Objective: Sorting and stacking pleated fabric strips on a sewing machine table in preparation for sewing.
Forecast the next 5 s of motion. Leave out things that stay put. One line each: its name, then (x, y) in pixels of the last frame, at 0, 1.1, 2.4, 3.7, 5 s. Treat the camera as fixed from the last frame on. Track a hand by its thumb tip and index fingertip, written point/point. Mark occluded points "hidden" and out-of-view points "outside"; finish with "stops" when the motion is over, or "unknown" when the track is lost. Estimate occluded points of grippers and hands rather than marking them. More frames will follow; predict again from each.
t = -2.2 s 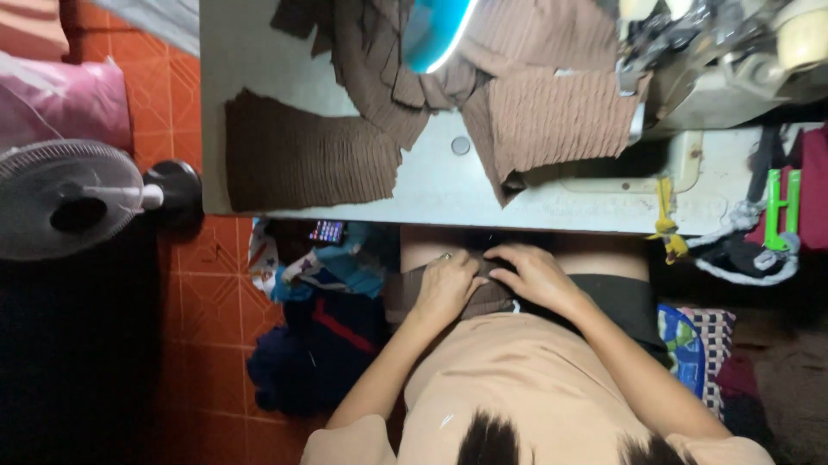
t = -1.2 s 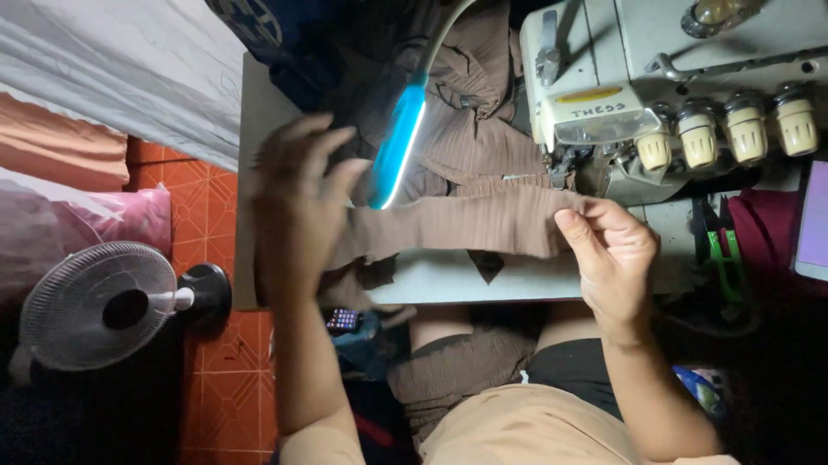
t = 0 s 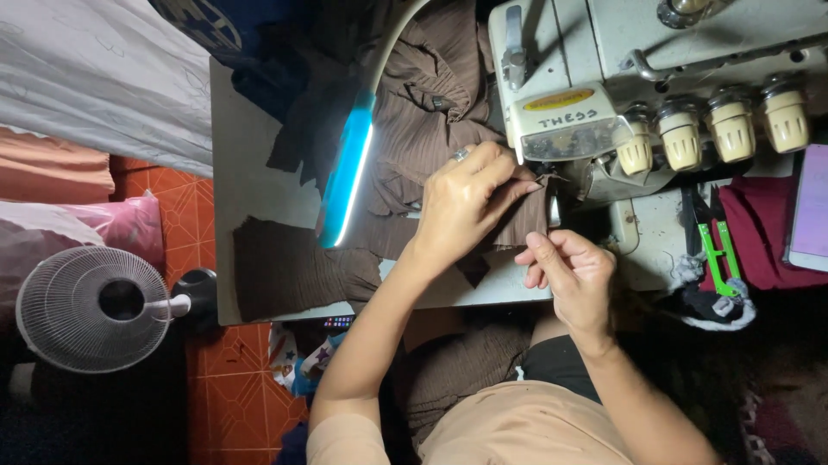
long brown pleated fabric strip: (401, 236) (419, 236) (435, 195) (435, 195) hidden
short brown pleated fabric piece: hidden hidden hidden (483, 240) (453, 224)
heap of brown pleated fabric: (408, 123) (408, 123) (392, 150) (412, 121) (412, 121)
left hand: (530, 182)/(519, 182) (523, 258)/(530, 228) (274, 175)/(268, 161) (491, 254)/(480, 221) (453, 378)/(446, 384)
right hand: (528, 235)/(523, 254) (545, 227)/(545, 251) (534, 294)/(539, 329) (465, 350)/(461, 347) (469, 383)/(458, 356)

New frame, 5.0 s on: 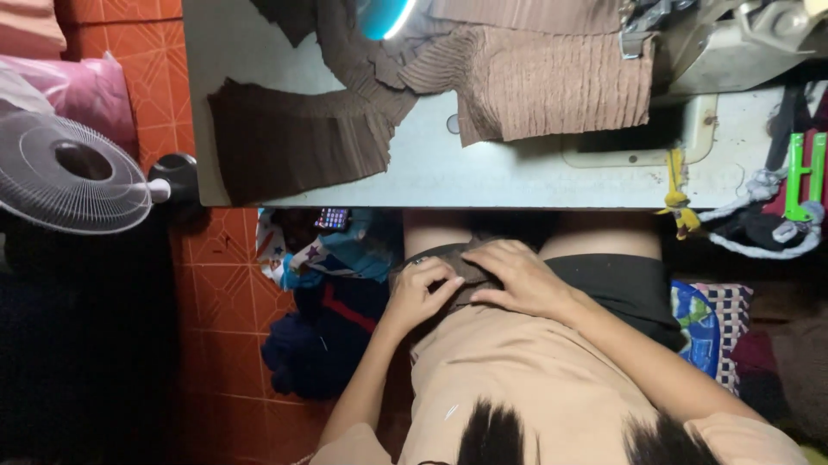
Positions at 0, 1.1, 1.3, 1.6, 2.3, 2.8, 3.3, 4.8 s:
short brown pleated fabric piece: (554, 85) (554, 85) (634, 85) (639, 73) (602, 108) (603, 88) (574, 27) hidden
long brown pleated fabric strip: (463, 269) (578, 122) (588, 99) (587, 100) (570, 120) (570, 102) (555, 39) outside
left hand: (463, 279)/(455, 285) (645, 89)/(630, 88) (636, 51)/(616, 55) (635, 35)/(613, 44) (612, 75)/(597, 80) (630, 55)/(604, 43) outside (380, 172)/(350, 168)
right hand: (479, 286)/(469, 259) (609, 148)/(609, 148) (624, 153)/(589, 155) (679, 124)/(621, 136) (600, 158)/(597, 179) (632, 122)/(621, 143) (638, 67)/(638, 131) (547, 213)/(554, 252)

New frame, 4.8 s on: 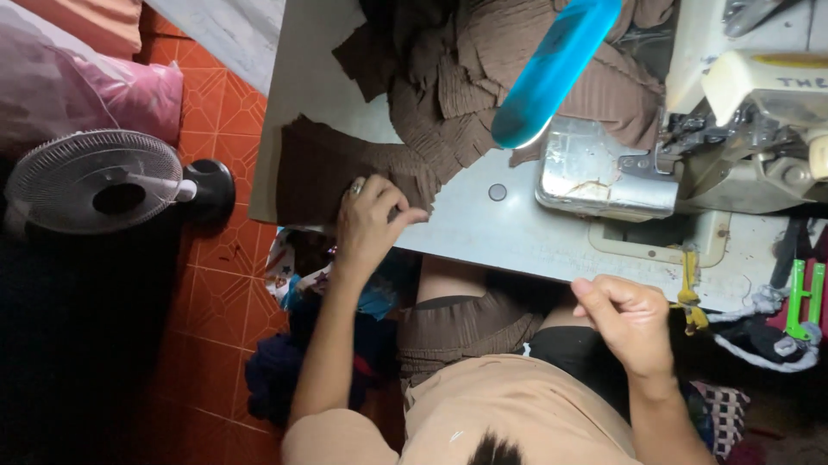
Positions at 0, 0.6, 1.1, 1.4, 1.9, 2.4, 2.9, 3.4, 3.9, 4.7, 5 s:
short brown pleated fabric piece: (356, 174) (378, 179) (474, 267) (532, 226) (591, 193) (598, 183) stops
long brown pleated fabric strip: hidden hidden hidden hidden hidden hidden hidden (464, 330) (473, 327) (484, 342) (469, 340)
left hand: (425, 219)/(399, 211) (374, 190)/(371, 194) (481, 277)/(482, 249) (440, 219)/(458, 204) (640, 254)/(663, 225) (613, 218)/(630, 164) (545, 309)/(532, 291) (459, 331)/(451, 331) (460, 318)/(449, 317) (444, 364)/(443, 341) (373, 327)/(367, 330)
right hand: (574, 284)/(575, 320) (503, 283)/(521, 311) (497, 260)/(496, 257) (632, 244)/(650, 220) (652, 213)/(644, 234) (681, 204)/(670, 242) (589, 315)/(589, 344) (477, 342)/(479, 320) (496, 350)/(492, 331) (532, 352)/(532, 337) (588, 352)/(578, 346)

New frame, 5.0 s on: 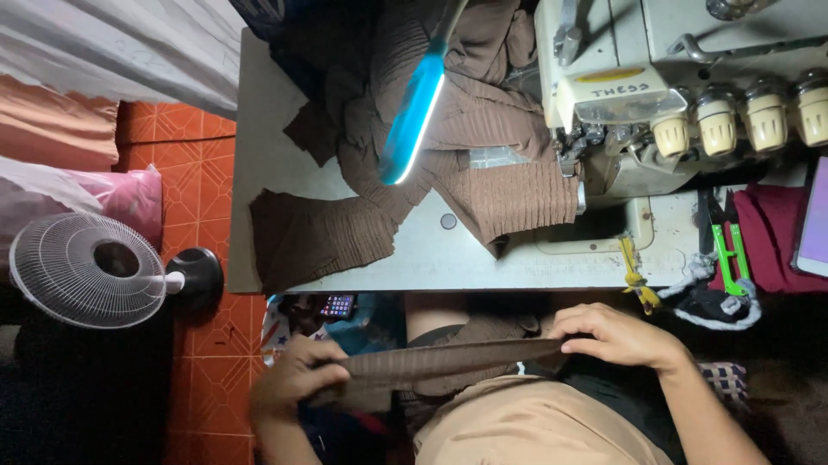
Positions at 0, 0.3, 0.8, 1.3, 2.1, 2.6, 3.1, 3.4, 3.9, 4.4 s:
short brown pleated fabric piece: (512, 198) (512, 198) (512, 198) (512, 198) (512, 198) (512, 198) (512, 198) (512, 198) (525, 206) (526, 208)
long brown pleated fabric strip: (446, 362) (429, 257) (436, 216) (455, 230) (479, 209) (475, 198) stops
left hand: (354, 368)/(349, 373) (302, 208)/(299, 211) (538, 281)/(546, 246) (511, 219)/(503, 222) (539, 187)/(537, 193) (543, 162)/(531, 167) (547, 174)/(539, 174) (547, 174)/(538, 173) (548, 180)/(531, 164) (548, 190)/(534, 185)
right hand: (558, 349)/(550, 346) (574, 287)/(570, 292) (537, 278)/(528, 277) (550, 309)/(530, 315) (560, 285)/(541, 276) (591, 228)/(557, 228) (596, 219)/(553, 227) (595, 216)/(553, 231) (554, 214)/(543, 234) (546, 224)/(551, 233)

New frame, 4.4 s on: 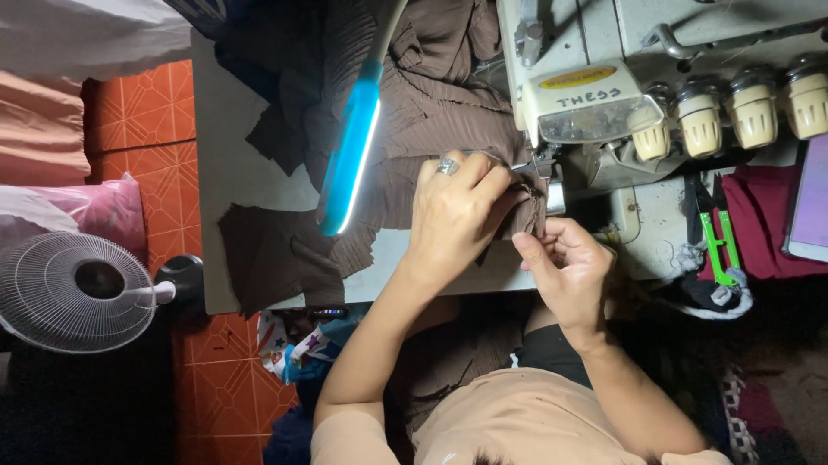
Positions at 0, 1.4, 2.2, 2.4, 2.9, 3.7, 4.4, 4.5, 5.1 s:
short brown pleated fabric piece: (498, 213) (499, 213) (491, 213) (482, 205) (480, 205) (468, 177) (464, 160) hidden hidden
long brown pleated fabric strip: (446, 209) (446, 207) (422, 202) (429, 204) (429, 205) (413, 189) (448, 165) (456, 125) (456, 125)
heap of brown pleated fabric: (408, 90) (408, 90) (408, 90) (408, 90) (408, 90) (408, 90) (382, 112) (381, 112) (378, 84)
left hand: (519, 195)/(503, 192) (531, 184)/(513, 180) (537, 195)/(529, 189) (537, 223)/(549, 195) (539, 228)/(549, 186) (512, 216)/(534, 187) (439, 143)/(439, 107) (425, 222)/(376, 143) (325, 90)/(306, 48)
right hand: (520, 230)/(527, 237) (537, 228)/(524, 248) (526, 231)/(529, 247) (548, 232)/(546, 247) (551, 236)/(552, 245) (551, 197)/(566, 199) (542, 276)/(546, 275) stops

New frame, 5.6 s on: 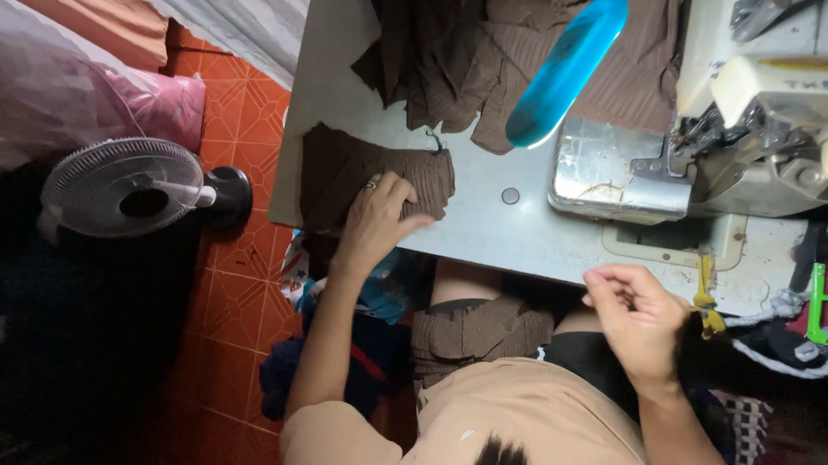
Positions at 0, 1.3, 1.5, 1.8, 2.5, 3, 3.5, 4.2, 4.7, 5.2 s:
short brown pleated fabric piece: (382, 181) (374, 186) (374, 186) (389, 187) (364, 133) (608, 193) (617, 178) stops
long brown pleated fabric strip: hidden hidden hidden hidden hidden hidden (516, 326) (492, 324) (580, 196) (539, 178)
left hand: (433, 228)/(411, 202) (309, 164)/(311, 168) (315, 170)/(315, 180) (395, 183)/(396, 184) (352, 157)/(347, 145) (642, 231)/(666, 184) (511, 359)/(496, 339) (483, 301)/(478, 304) (567, 157)/(546, 117) (674, 202)/(668, 203)
right hand: (584, 275)/(587, 276) (426, 236)/(416, 192) (422, 237)/(416, 192) (418, 242)/(413, 195) (525, 292)/(507, 258) (577, 340)/(566, 322) (567, 324)/(559, 319) (527, 336)/(523, 331) (677, 268)/(653, 260) (700, 244)/(635, 256)

